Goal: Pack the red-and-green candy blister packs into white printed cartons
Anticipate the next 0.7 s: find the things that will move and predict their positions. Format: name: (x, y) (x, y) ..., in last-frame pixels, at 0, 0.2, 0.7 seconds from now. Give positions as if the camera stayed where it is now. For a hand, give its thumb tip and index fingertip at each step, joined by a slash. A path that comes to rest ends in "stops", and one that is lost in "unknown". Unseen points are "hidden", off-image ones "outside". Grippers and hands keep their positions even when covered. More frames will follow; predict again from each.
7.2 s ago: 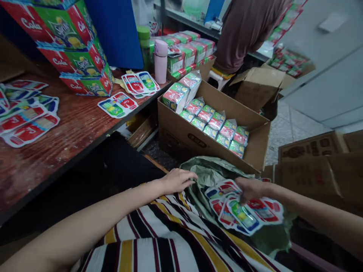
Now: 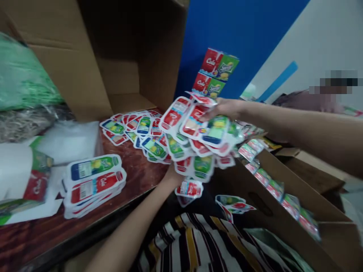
large bunch of red-and-green candy packs: (199, 136) (172, 137) (168, 138)
right hand: (200, 121)/(200, 119) (165, 121)/(171, 120) (164, 116)/(169, 107)

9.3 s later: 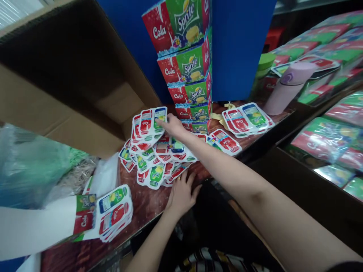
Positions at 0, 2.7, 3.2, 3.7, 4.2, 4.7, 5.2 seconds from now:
red-and-green candy pack: (150, 123) (175, 142) (175, 142) (175, 142) (175, 142) hidden hidden
red-and-green candy pack: hidden hidden hidden hidden (229, 180) (161, 155) (160, 150)

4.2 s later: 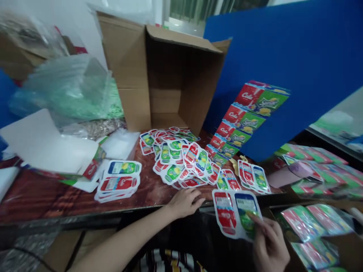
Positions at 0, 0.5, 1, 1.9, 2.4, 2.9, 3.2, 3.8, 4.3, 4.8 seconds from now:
red-and-green candy pack: (237, 214) (184, 160) (183, 156) stops
red-and-green candy pack: (227, 181) (227, 181) (227, 181) (227, 181) (227, 181) (227, 181) (227, 181) (227, 183) (233, 180) (242, 165)
left hand: (204, 200)/(204, 198) (180, 175)/(184, 178) (176, 170)/(180, 173) (184, 185)/(184, 183) (187, 192)/(189, 190) (183, 193)/(185, 192) stops
right hand: (258, 228)/(252, 219) (187, 159)/(191, 154) (184, 156)/(190, 151) (214, 177)/(210, 175) (199, 207)/(198, 205) (206, 204)/(205, 203) (235, 208)/(232, 208) (233, 182)/(239, 186) (244, 178)/(247, 184) (246, 163)/(251, 164)

